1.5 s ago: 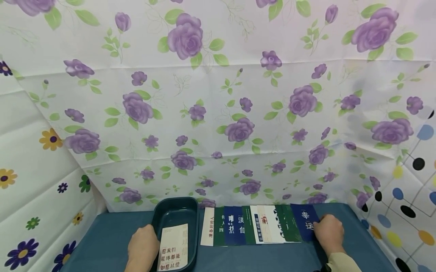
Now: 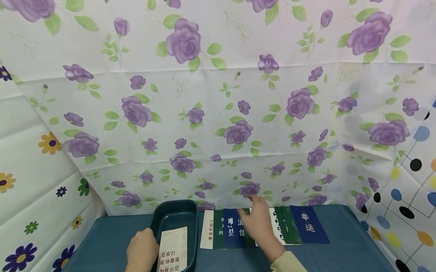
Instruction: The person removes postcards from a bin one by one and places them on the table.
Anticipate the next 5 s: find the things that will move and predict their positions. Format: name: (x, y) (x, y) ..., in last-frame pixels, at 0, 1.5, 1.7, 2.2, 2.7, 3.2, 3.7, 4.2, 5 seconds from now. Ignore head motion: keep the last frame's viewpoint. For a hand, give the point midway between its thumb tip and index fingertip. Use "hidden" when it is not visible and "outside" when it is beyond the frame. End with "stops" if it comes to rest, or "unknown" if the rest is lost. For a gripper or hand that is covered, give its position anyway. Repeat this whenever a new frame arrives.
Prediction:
cream postcard with red Chinese text: (173, 250) (173, 250) (172, 249) (170, 247) (168, 246) (166, 244) (171, 240) (190, 222) (228, 206)
right hand: (240, 200) (171, 241) (172, 241) (174, 242) (175, 240) (172, 241) (176, 233) (196, 216) (234, 203)

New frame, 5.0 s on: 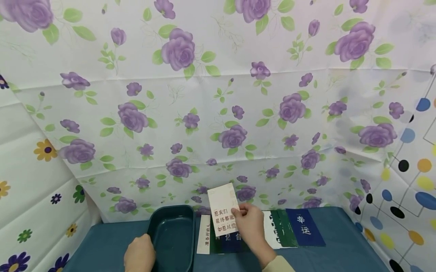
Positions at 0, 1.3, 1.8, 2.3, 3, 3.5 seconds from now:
cream postcard with red Chinese text: (224, 210) (302, 205) (318, 218) (315, 222) (313, 223) hidden
right hand: (231, 207) (308, 204) (325, 215) (322, 219) (320, 220) unknown

